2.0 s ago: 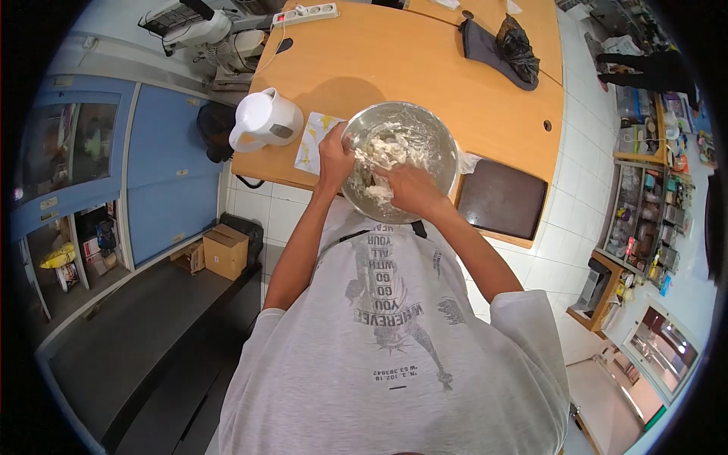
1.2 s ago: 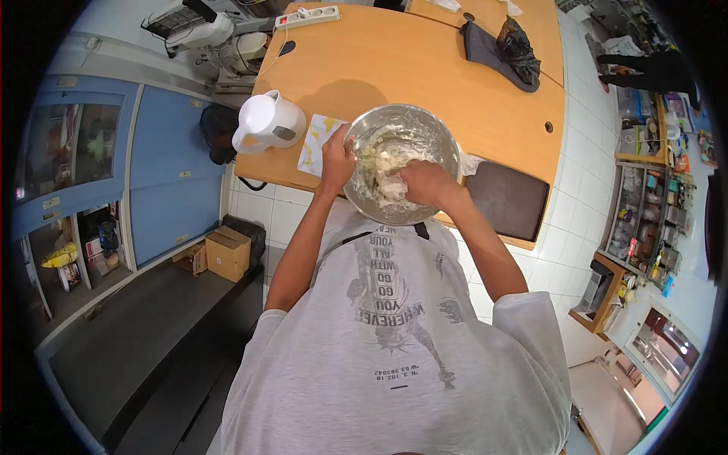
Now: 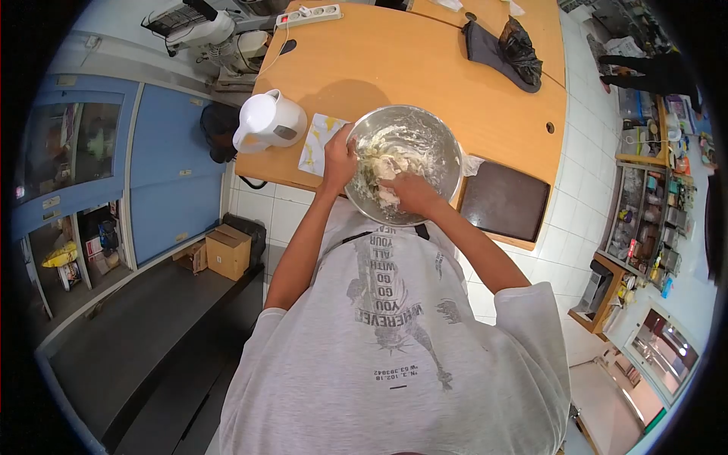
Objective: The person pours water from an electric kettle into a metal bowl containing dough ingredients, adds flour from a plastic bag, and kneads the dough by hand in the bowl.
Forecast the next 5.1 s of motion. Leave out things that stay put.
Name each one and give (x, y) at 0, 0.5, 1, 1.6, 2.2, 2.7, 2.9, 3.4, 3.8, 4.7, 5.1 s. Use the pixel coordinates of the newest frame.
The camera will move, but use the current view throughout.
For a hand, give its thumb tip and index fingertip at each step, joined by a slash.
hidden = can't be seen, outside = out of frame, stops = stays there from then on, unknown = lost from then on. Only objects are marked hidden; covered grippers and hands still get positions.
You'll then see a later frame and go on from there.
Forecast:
pale sticky dough: (386, 174) (392, 166) (398, 168) (391, 170) (393, 178) (384, 158) (378, 165) (392, 174) (392, 171) (385, 162) (392, 162)
right hand: (401, 200)/(382, 181) (402, 179)/(386, 149) (407, 205)/(388, 168) (395, 156)/(391, 137) (408, 200)/(401, 163) (385, 167)/(382, 134) (384, 179)/(385, 141) (409, 189)/(390, 153) (401, 167)/(394, 143) (388, 179)/(384, 144) (401, 173)/(412, 133)

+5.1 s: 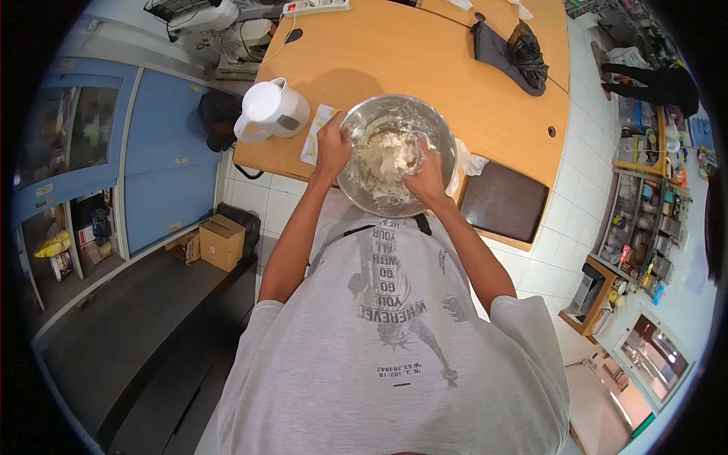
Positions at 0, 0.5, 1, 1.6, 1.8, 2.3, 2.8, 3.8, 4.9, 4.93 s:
pale sticky dough: (396, 157) (388, 151) (378, 138) (387, 168) (386, 166) (396, 154) (382, 130) (383, 162) (392, 157) (390, 155)
right hand: (404, 168)/(417, 128) (393, 177)/(401, 133) (379, 157)/(393, 124) (407, 185)/(383, 158) (404, 175)/(395, 134) (395, 160)/(419, 130) (370, 143)/(385, 114) (397, 166)/(381, 135) (396, 188)/(384, 160) (394, 185)/(381, 158)

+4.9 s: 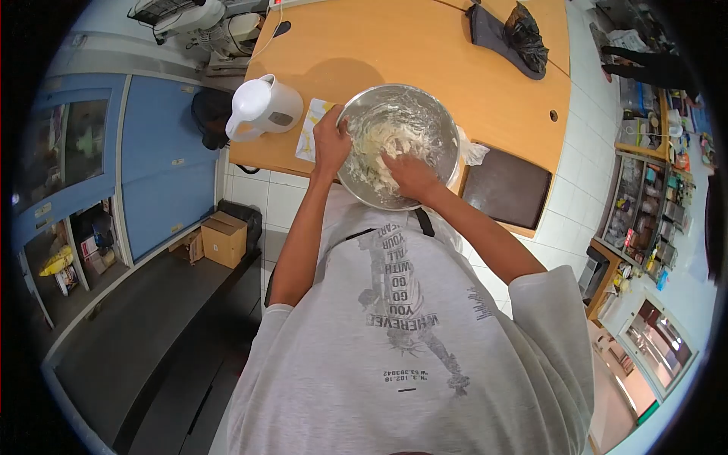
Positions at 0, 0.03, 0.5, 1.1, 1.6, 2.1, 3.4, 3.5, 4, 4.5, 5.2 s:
pale sticky dough: (392, 149) (390, 148) (373, 141) (376, 151) (389, 161) (386, 144) (386, 153) (387, 152) (383, 143) (381, 156) (386, 151)
right hand: (398, 181)/(383, 153) (396, 178)/(381, 151) (377, 151)/(373, 123) (382, 170)/(387, 125) (407, 168)/(399, 152) (383, 166)/(372, 136) (384, 171)/(390, 135) (384, 173)/(387, 141) (380, 149)/(382, 128) (394, 180)/(381, 148) (402, 166)/(403, 134)

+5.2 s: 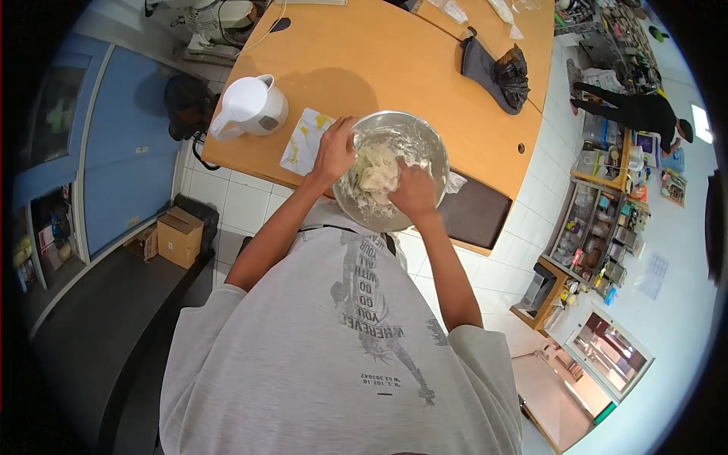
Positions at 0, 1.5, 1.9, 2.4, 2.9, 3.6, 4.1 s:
pale sticky dough: (379, 174) (371, 172) (377, 179) (369, 169) (371, 155) (372, 178) (383, 173)
right hand: (393, 190)/(397, 159) (367, 204)/(375, 166) (394, 210)/(383, 194) (370, 187)/(384, 160) (363, 168)/(375, 145) (375, 212)/(370, 168) (399, 192)/(394, 168)

